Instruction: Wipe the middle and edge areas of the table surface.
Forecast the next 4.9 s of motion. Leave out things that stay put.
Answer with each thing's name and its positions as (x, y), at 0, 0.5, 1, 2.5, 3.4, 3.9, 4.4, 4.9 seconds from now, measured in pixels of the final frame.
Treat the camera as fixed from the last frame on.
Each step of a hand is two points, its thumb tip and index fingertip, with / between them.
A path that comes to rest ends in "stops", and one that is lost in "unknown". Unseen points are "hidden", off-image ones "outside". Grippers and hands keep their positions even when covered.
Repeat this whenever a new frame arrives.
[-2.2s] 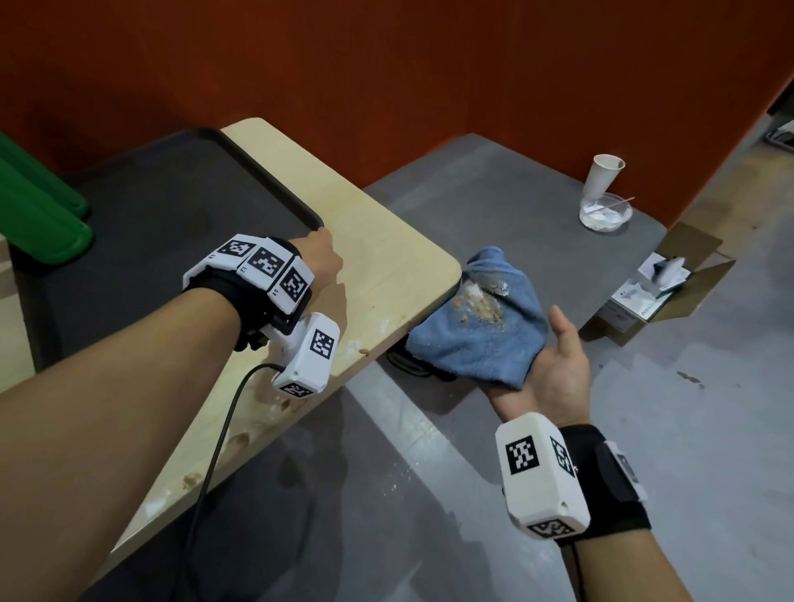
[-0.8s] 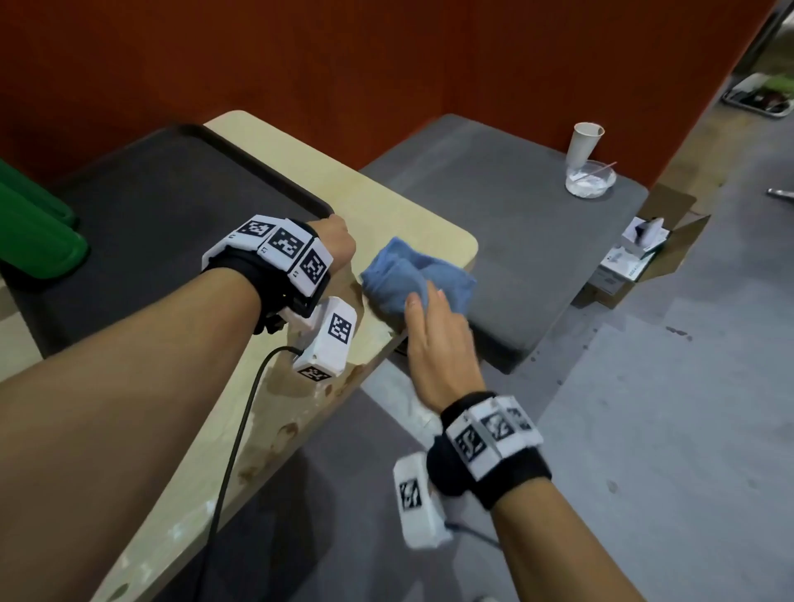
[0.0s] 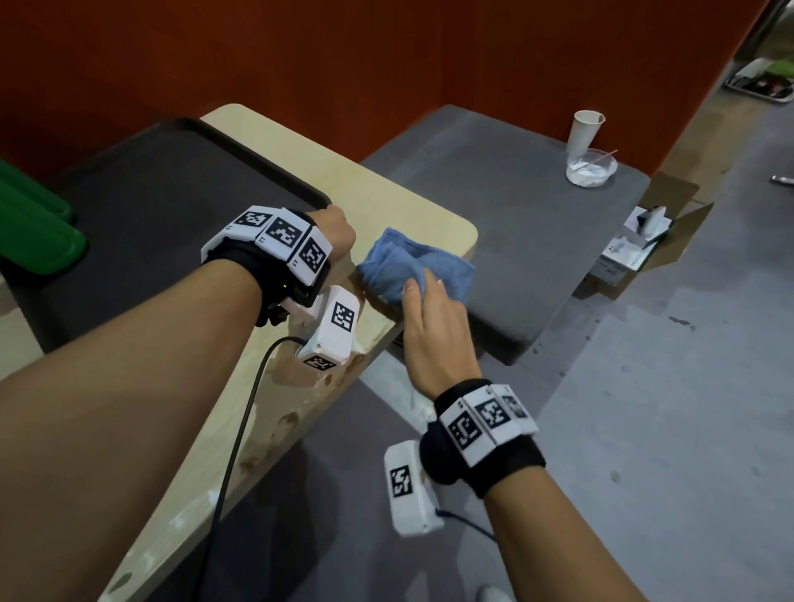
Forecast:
blue cleaning cloth: (413, 268) (394, 296) (412, 265) (384, 295) (354, 326) (322, 360) (314, 366) (311, 374)
left hand: (335, 247)/(330, 246) (332, 236)/(329, 233) (325, 241)/(317, 226) (306, 275)/(310, 259) (273, 290)/(270, 277) (270, 292)/(270, 276) (267, 292)/(268, 267) (268, 293)/(272, 262)
right hand: (412, 280)/(398, 295) (388, 309)/(375, 329) (421, 269)/(406, 294) (398, 310)/(397, 301) (375, 335)/(352, 356) (335, 372)/(324, 389) (335, 369)/(320, 401) (329, 382)/(320, 404)

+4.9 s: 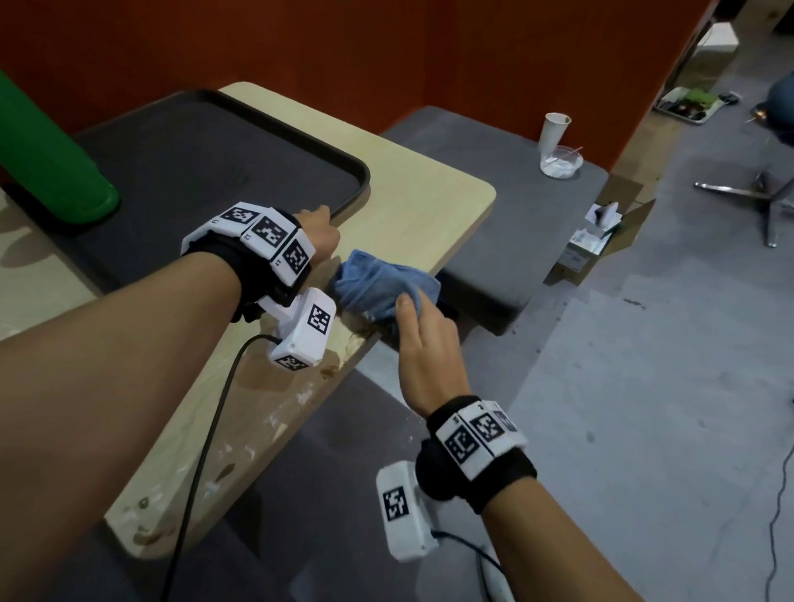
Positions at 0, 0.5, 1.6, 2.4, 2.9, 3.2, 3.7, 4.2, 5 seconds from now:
blue cleaning cloth: (385, 287) (397, 267) (401, 260) (359, 300) (369, 288) (364, 288) (368, 287) (379, 278) (360, 296)
left hand: (319, 236)/(314, 214) (318, 234)/(313, 217) (294, 251)/(299, 239) (284, 265)/(288, 261) (287, 257)/(291, 239) (283, 257)/(288, 243) (291, 258)/(294, 242) stops
right hand: (404, 290)/(389, 316) (421, 271)/(414, 303) (425, 263)/(402, 281) (381, 305)/(359, 318) (393, 293)/(371, 307) (386, 293)/(364, 307) (390, 296)/(369, 298) (396, 286)/(377, 305) (381, 300)/(364, 314)

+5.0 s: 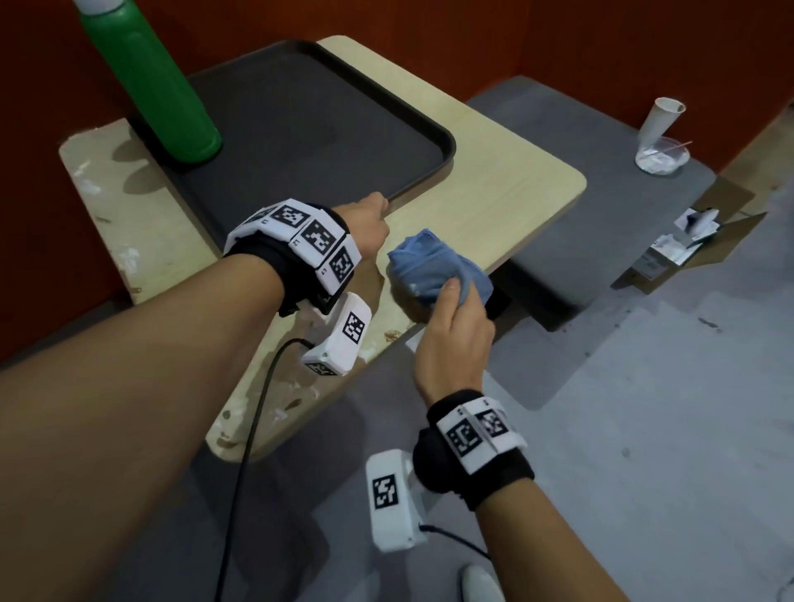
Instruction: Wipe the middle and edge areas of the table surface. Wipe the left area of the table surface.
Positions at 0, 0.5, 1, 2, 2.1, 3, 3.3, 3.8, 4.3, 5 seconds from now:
blue cleaning cloth: (437, 271) (425, 281) (461, 225) (403, 219) (414, 220) (422, 287) (395, 303) (374, 323) (357, 332) (362, 328)
left hand: (376, 224)/(379, 203) (377, 226)/(381, 203) (334, 183)/(348, 191) (406, 235)/(387, 193) (418, 236)/(397, 193) (484, 288)/(418, 272) (456, 311)/(388, 298) (433, 309)/(368, 317) (419, 328)/(351, 322) (416, 311)/(355, 324)
right hand: (456, 278)/(437, 289) (447, 280)/(427, 317) (522, 165)/(450, 181) (403, 128)/(363, 182) (414, 120)/(380, 183) (465, 221)/(428, 242) (460, 214)/(430, 242) (423, 225)/(395, 251) (421, 245)/(383, 256) (420, 253)/(374, 257)

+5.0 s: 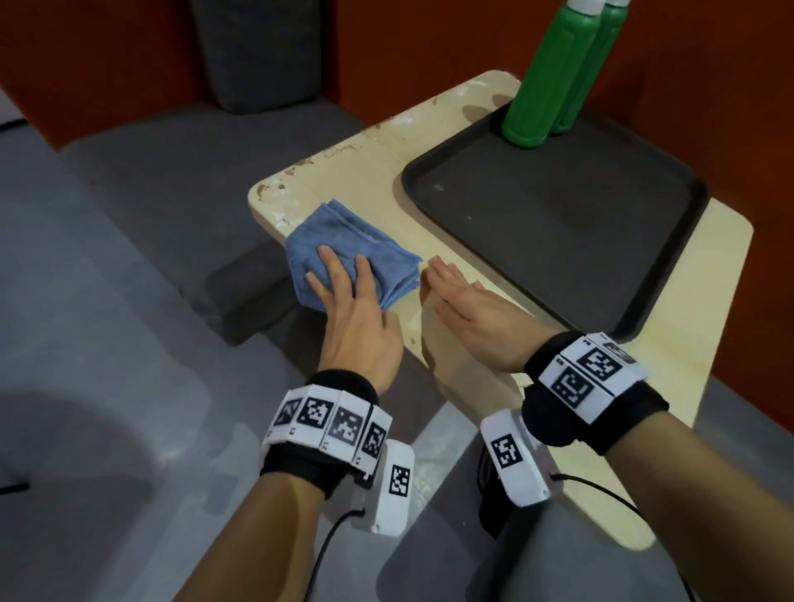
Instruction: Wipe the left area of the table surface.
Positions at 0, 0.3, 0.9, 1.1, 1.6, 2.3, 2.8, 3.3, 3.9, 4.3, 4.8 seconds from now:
blue cleaning cloth: (350, 256) (363, 270) (406, 315) (362, 275) (424, 335) (369, 287) (367, 289) (403, 322) (386, 306) (312, 237) (299, 221)
left hand: (379, 308)/(356, 254) (396, 321)/(374, 265) (425, 370)/(410, 301) (390, 329)/(370, 270) (438, 397)/(433, 325) (379, 343)/(381, 282) (375, 353)/(375, 282) (407, 385)/(412, 311) (389, 365)/(394, 296) (323, 299)/(318, 233) (315, 278)/(305, 217)
right hand: (441, 302)/(432, 266) (448, 294)/(432, 270) (450, 270)/(438, 279) (446, 260)/(443, 295) (449, 269)/(473, 290) (448, 267)/(442, 273) (449, 265)/(439, 299) (448, 268)/(444, 314) (444, 265)/(442, 280) (429, 247)/(424, 266) (377, 233)/(369, 248)

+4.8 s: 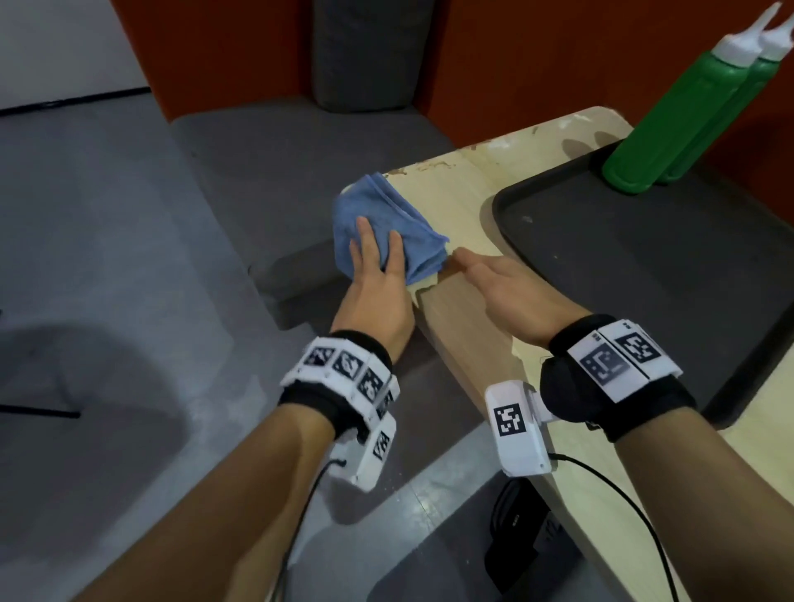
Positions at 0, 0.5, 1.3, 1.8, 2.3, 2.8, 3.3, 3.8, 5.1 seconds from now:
blue cleaning cloth: (386, 231) (401, 257) (394, 238) (377, 216) (365, 217) (377, 198) (384, 192) (397, 183) (403, 184)
left hand: (390, 289)/(393, 228) (415, 315)/(416, 253) (412, 256)/(363, 218) (391, 235)/(346, 197) (364, 224)/(355, 184) (359, 196)/(364, 172) (366, 186)/(376, 164) (383, 180)/(401, 167) (395, 179)/(415, 153)
right hand: (466, 259)/(450, 271) (463, 245)/(447, 276) (465, 230)/(448, 234) (448, 228)/(445, 231) (455, 216)/(449, 231) (452, 193)/(434, 208) (450, 186)/(430, 205) (407, 230)/(423, 192) (392, 220)/(450, 194)

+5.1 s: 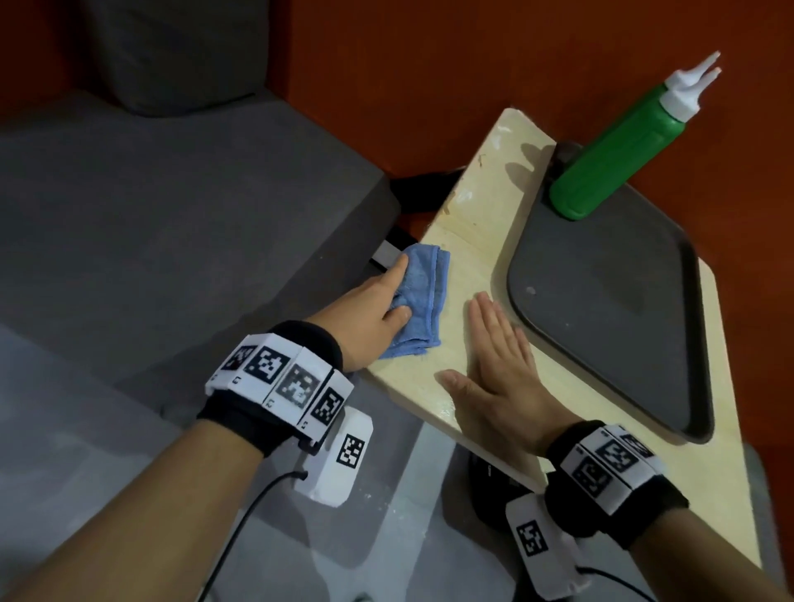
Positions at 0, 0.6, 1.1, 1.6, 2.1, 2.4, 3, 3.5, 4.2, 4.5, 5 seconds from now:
blue cleaning cloth: (413, 299) (424, 286) (426, 281) (431, 274) (433, 266) (429, 260) (430, 252) (437, 245) (459, 210) (443, 220) (425, 265)
left hand: (409, 302)/(405, 248) (418, 291)/(414, 239) (417, 287)/(421, 241) (424, 279)/(432, 230) (432, 269)/(437, 226) (428, 263)/(441, 223) (430, 255)/(452, 215) (432, 247)/(456, 208) (448, 207)/(470, 184) (433, 210)/(467, 194) (401, 272)/(443, 260)
right hand: (442, 371)/(469, 297) (440, 370)/(471, 298) (438, 366)/(474, 296) (542, 252)/(546, 220) (515, 270)/(537, 238) (517, 269)/(538, 235) (527, 252)/(535, 237) (532, 256)/(536, 224) stops

